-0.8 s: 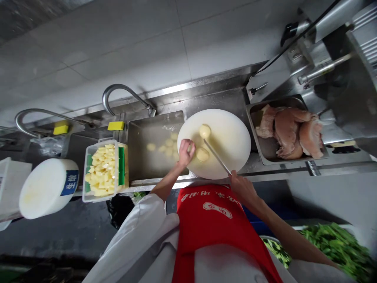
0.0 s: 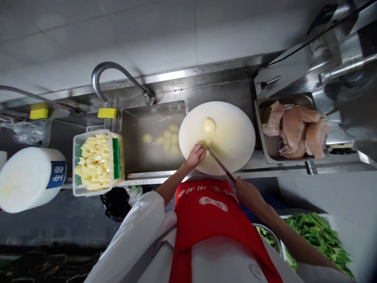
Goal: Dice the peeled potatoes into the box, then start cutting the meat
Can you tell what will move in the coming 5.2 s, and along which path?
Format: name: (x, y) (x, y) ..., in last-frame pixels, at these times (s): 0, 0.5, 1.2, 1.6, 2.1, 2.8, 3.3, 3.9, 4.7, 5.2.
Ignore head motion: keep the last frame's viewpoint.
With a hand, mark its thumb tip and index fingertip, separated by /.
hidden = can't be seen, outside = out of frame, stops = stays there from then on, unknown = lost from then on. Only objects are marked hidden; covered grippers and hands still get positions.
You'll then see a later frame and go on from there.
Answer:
steel cleaver with black handle: (216, 158) (213, 159) (243, 164) (228, 160) (216, 156) (211, 151) (212, 154) (209, 149) (200, 149) (220, 148)
peeled potato: (202, 147) (202, 151) (211, 152) (210, 154) (208, 155) (217, 144) stops
peeled potato half: (209, 125) (209, 125) (209, 125) (209, 125) (209, 125) (209, 125) (208, 122) (198, 146) (194, 151) (197, 146)
left hand: (205, 152)/(207, 152) (205, 155)/(207, 154) (216, 162)/(217, 155) (210, 163)/(209, 158) (210, 163)/(208, 159) (194, 151)/(195, 150) (212, 125)/(212, 126) (199, 146)/(200, 146) (196, 149)/(199, 148) (193, 147)/(200, 143)

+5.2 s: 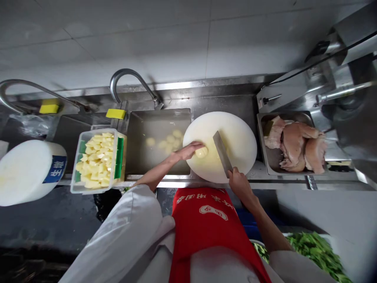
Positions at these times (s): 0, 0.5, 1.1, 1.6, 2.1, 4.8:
steel cleaver with black handle: (223, 155) (210, 154) (203, 151) (218, 142) (247, 166) (230, 146)
peeled potato: (226, 149) (226, 149) (226, 149) (222, 152) (218, 154) hidden
peeled potato half: (201, 152) (204, 160) (202, 163) hidden hidden hidden
left hand: (196, 152)/(204, 148) (204, 165)/(203, 160) (204, 165)/(204, 163) (197, 141)/(213, 143) (215, 165)/(208, 149) (160, 160)/(160, 160)
right hand: (229, 172)/(230, 175) (216, 171)/(218, 173) (209, 167)/(209, 169) (221, 153)/(226, 156) (247, 177)/(254, 183) (206, 162)/(214, 162)

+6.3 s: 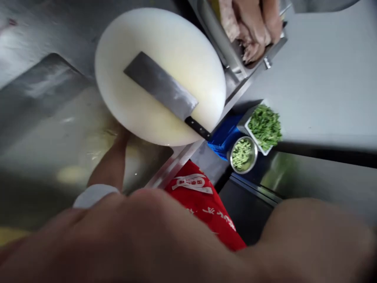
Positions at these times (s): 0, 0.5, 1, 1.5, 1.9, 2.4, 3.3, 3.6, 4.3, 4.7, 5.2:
steel cleaver with black handle: (167, 90) (177, 102) (181, 92) (196, 92) (196, 102) (200, 105) (183, 78) (174, 90) (200, 97) (199, 104) (194, 103)
peeled potato: hidden (133, 135) (96, 150) (190, 99) (184, 104) (181, 105) (185, 94) (187, 93) (192, 91) (188, 96) (187, 99)
peeled potato half: hidden hidden hidden hidden hidden hidden (189, 54) (184, 64) (152, 53) stops

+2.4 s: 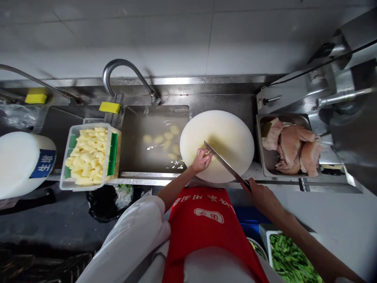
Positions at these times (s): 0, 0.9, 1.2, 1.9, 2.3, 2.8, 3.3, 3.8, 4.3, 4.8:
steel cleaver with black handle: (227, 165) (230, 143) (220, 144) (232, 161) (227, 164) (225, 160) (221, 163) (242, 154) (236, 165) (223, 165)
peeled potato: (208, 152) (214, 149) (214, 149) (216, 150) (214, 151) (213, 152) (212, 152) (218, 150) (222, 150) (223, 156)
peeled potato half: hidden (229, 137) (226, 138) (217, 125) stops
left hand: (210, 158)/(213, 155) (216, 151)/(217, 149) (231, 148)/(230, 143) (204, 127)/(205, 127) (217, 153)/(219, 153) (214, 155)/(216, 155) (214, 156)/(216, 155) (216, 139)/(216, 139) (218, 149)/(224, 148) (217, 158)/(217, 151)
right hand: (242, 185)/(247, 187) (237, 163)/(242, 163) (232, 163)/(237, 162) (242, 184)/(244, 187) (242, 187)/(247, 190) (241, 182)/(245, 185) (236, 183)/(241, 184) (254, 180)/(258, 183) (248, 191)/(250, 194) (237, 191)/(240, 194)

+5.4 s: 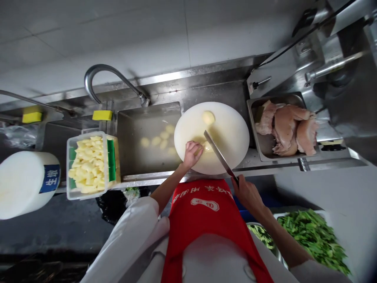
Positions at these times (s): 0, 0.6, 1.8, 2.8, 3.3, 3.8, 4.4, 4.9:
steel cleaver with black handle: (220, 156) (212, 163) (208, 152) (216, 156) (211, 158) (243, 151) (228, 150) (221, 145)
peeled potato: (206, 147) (214, 140) (214, 140) (214, 140) (214, 140) (214, 140) (235, 133) (227, 132)
peeled potato half: (209, 117) (209, 117) (197, 148) (201, 146) (201, 146) (208, 136) hidden hidden
left hand: (204, 149)/(204, 148) (210, 121)/(213, 117) (195, 147)/(198, 147) (201, 149)/(201, 145) (200, 149)/(200, 148) (210, 137)/(210, 129) (226, 142)/(225, 131) (222, 139)/(218, 131)
right hand: (231, 179)/(235, 182) (228, 182)/(232, 184) (219, 172)/(224, 175) (225, 177)/(229, 180) (223, 178)/(227, 180) (246, 172)/(248, 180) (231, 165)/(232, 173) (223, 161)/(226, 167)

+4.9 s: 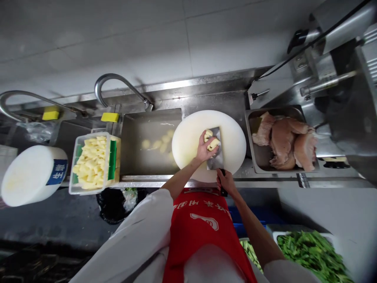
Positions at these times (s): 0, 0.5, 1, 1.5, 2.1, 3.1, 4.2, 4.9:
steel cleaver with black handle: (215, 153) (146, 159) (93, 162) (164, 169) (206, 185) (205, 147) (205, 143) (206, 149)
peeled potato: (212, 142) (136, 149) (88, 163) hidden hidden hidden hidden hidden
peeled potato: hidden hidden hidden hidden hidden hidden (155, 154) (198, 158)
left hand: (217, 148)/(214, 139) (146, 152)/(142, 144) (91, 159)/(87, 153) (110, 143)/(114, 139) (192, 153)/(197, 156) (94, 164)/(87, 160) (154, 148)/(159, 155) (198, 164)/(203, 156)
right hand: (215, 169)/(218, 176) (150, 176)/(160, 181) (94, 177)/(107, 181) (156, 193)/(161, 204) (195, 205)/(196, 218) (205, 165)/(209, 172) (202, 165)/(207, 170) (216, 164)/(219, 166)

